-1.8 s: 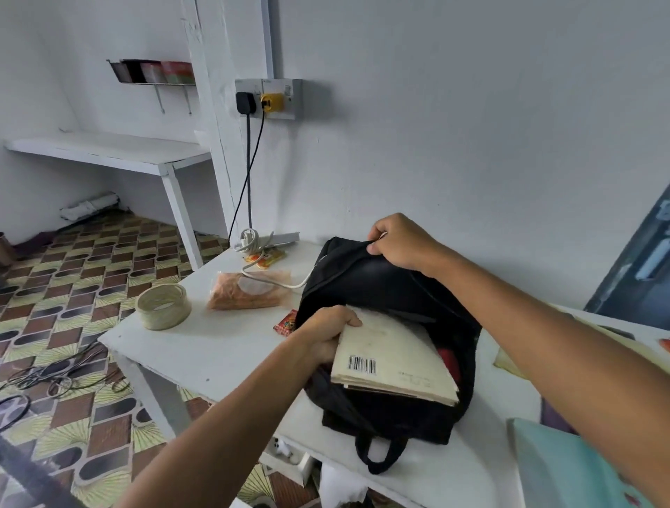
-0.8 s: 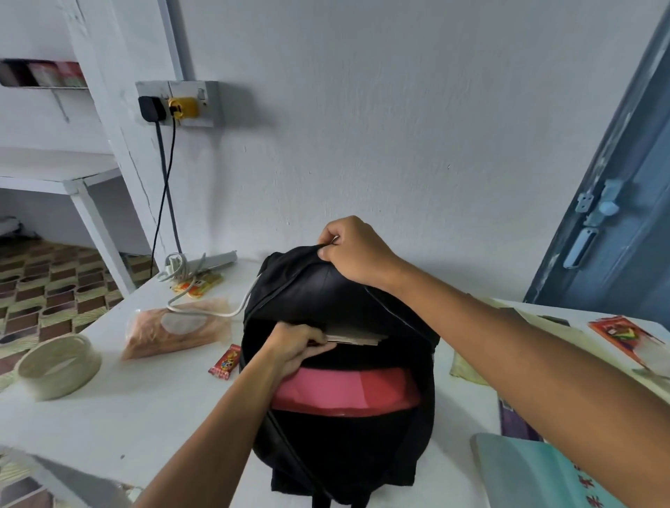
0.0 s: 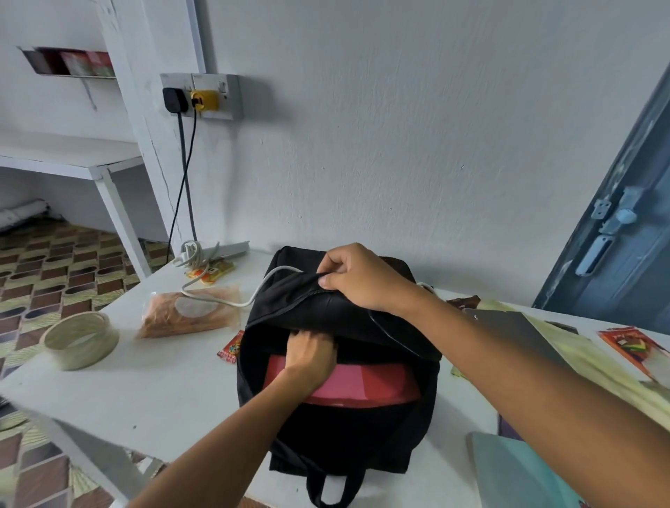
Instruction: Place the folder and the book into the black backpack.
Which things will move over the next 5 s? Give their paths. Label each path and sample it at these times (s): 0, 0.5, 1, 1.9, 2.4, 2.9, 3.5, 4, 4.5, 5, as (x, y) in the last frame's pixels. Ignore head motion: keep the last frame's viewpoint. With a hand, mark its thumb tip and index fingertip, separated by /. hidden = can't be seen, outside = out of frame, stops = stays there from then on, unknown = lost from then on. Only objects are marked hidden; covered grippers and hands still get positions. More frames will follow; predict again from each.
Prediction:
black backpack: (338, 356) (342, 356) (354, 358) (324, 343) (320, 352) (313, 334) (307, 346) (313, 342) (310, 344) (315, 352)
teal book with tree cover: (518, 477) (518, 477) (518, 477) outside outside (371, 416) (331, 335) (337, 312) (318, 299) (314, 310)
left hand: (333, 337)/(326, 323) (369, 393)/(365, 367) (334, 343)/(310, 289) (331, 336)/(329, 333) (343, 377)/(349, 348) (338, 261)/(327, 256) (329, 226)/(317, 225) (312, 218)/(308, 213) (310, 226)/(308, 221) (327, 235)/(317, 233)
right hand: (318, 280)/(317, 283) (330, 301)/(330, 306) (336, 313)/(337, 310) outside outside (436, 432)/(439, 414) (370, 374)/(385, 352) (351, 340)/(377, 343) (338, 298)/(343, 295) (330, 317)/(340, 301)

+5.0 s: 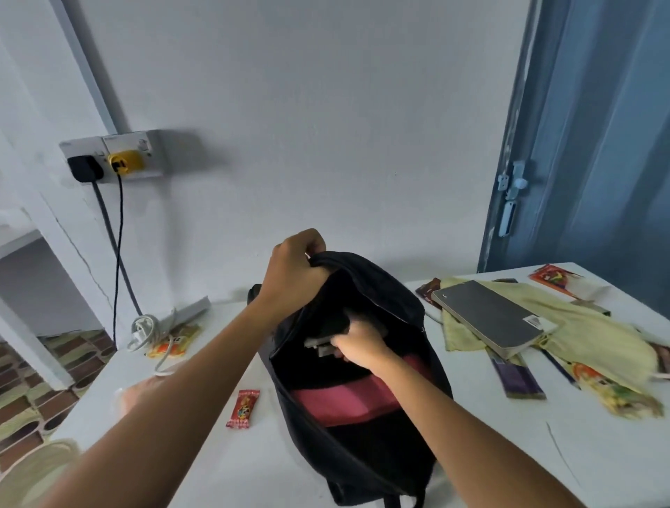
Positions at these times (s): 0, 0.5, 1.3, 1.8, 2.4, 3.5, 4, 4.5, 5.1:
black backpack: (354, 375) (354, 371) (359, 373) (345, 376) (345, 361) (348, 384) (347, 376) (360, 373) (353, 371)
gray book: (492, 316) (493, 315) (483, 292) (404, 366) (378, 348) (346, 338) hidden hidden hidden
left hand: (324, 263)/(318, 264) (367, 296)/(359, 297) (364, 314)/(354, 313) (360, 279)/(343, 277) (337, 246)/(325, 246) (353, 296)/(338, 295) (370, 371)/(367, 352) (366, 410)/(376, 387) (289, 359)/(285, 367)
right hand: (336, 340)/(337, 322) (530, 344)/(529, 340) (488, 295)/(499, 281) (486, 343)/(441, 307) (400, 365)/(403, 337) (329, 365)/(338, 369) (420, 351)/(416, 352) (436, 363)/(436, 360) (398, 335)/(405, 340)

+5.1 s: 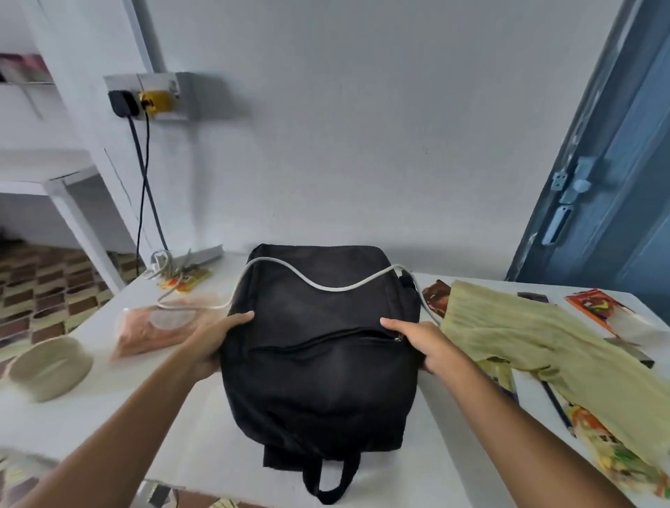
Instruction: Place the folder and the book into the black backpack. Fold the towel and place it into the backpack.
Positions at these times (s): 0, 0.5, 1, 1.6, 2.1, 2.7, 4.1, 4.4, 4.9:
black backpack: (319, 348) (324, 271) (333, 276) (329, 356) (336, 347) stops
yellow striped towel: (555, 351) (555, 351) (555, 351) (555, 351) (555, 351) (555, 351) (555, 351) (573, 346) (604, 345)
left hand: (259, 320)/(259, 326) (247, 240)/(252, 239) (255, 246)/(263, 243) (260, 345)/(259, 335) (309, 370)/(297, 335) (292, 382)/(283, 365) (401, 358)/(403, 359) (523, 363)/(540, 359) (560, 314)/(565, 314)
right hand: (376, 324)/(387, 331) (394, 251)/(392, 252) (399, 253)/(394, 250) (394, 340)/(398, 337) (363, 373)/(375, 358) (388, 393)/(381, 368) (442, 403)/(431, 389) (581, 414)/(567, 400) (662, 416)/(654, 398)

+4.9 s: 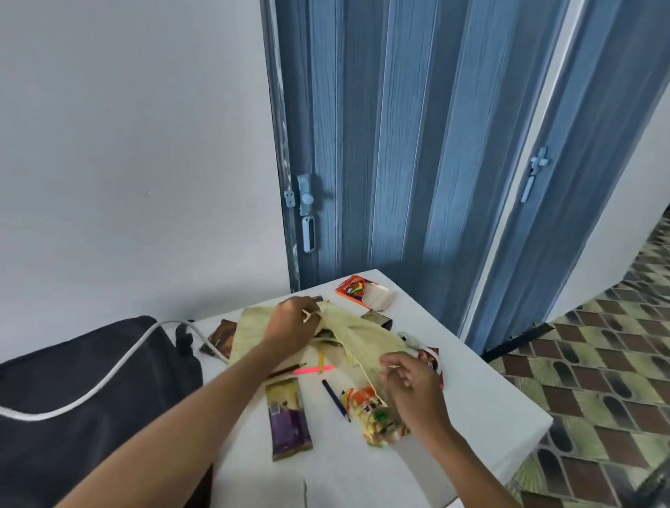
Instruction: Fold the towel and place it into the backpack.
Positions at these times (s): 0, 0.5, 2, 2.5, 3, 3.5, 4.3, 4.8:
yellow striped towel: (335, 337) (311, 291) (280, 332) (280, 310) (211, 271) (192, 334) (240, 382) (222, 445)
left hand: (312, 317)/(317, 315) (298, 192)/(310, 188) (184, 271)/(191, 246) (187, 249)/(193, 244) (11, 173)/(19, 153) (226, 148)/(243, 137) (245, 321)/(264, 300) (217, 342)/(224, 327)
right hand: (388, 372)/(376, 362) (373, 296)/(365, 287) (377, 255)/(378, 241) (385, 230)/(385, 228) (425, 185)/(427, 171) (256, 156)/(225, 140) (324, 244)/(318, 256) (282, 364)/(272, 347)

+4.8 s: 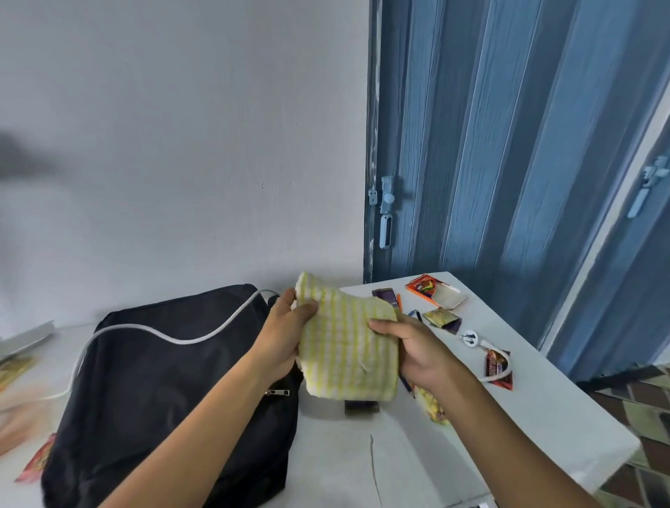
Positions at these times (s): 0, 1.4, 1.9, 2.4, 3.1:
black backpack: (173, 393) (173, 393) (173, 393) (160, 419) (149, 408)
yellow striped towel: (348, 341) (338, 351) (262, 383) (265, 384) (207, 456)
left hand: (316, 302)/(320, 292) (331, 345)/(314, 322) (260, 402)/(245, 390) (203, 498)/(195, 478) (130, 267)/(132, 274)
right hand: (367, 326)/(356, 315) (347, 356)/(339, 339) (281, 359)/(255, 357) (265, 380)/(255, 361) (209, 451)/(193, 432)

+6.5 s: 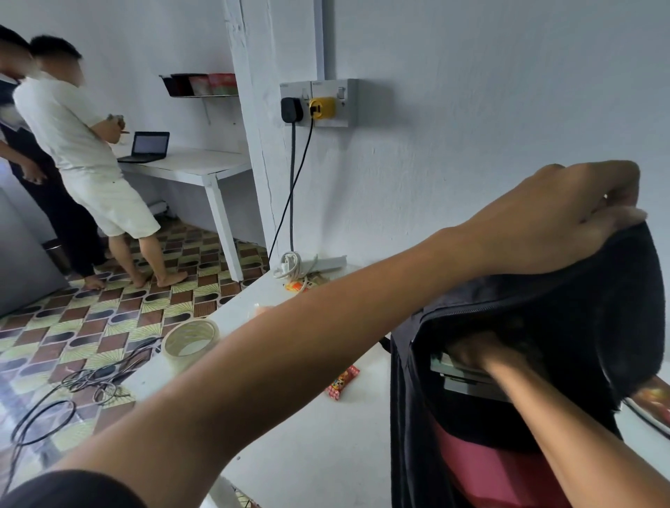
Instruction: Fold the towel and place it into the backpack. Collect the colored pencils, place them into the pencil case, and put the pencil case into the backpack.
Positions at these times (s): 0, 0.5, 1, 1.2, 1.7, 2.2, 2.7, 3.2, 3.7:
black backpack: hidden hidden (528, 472) (529, 496) (513, 453) stops

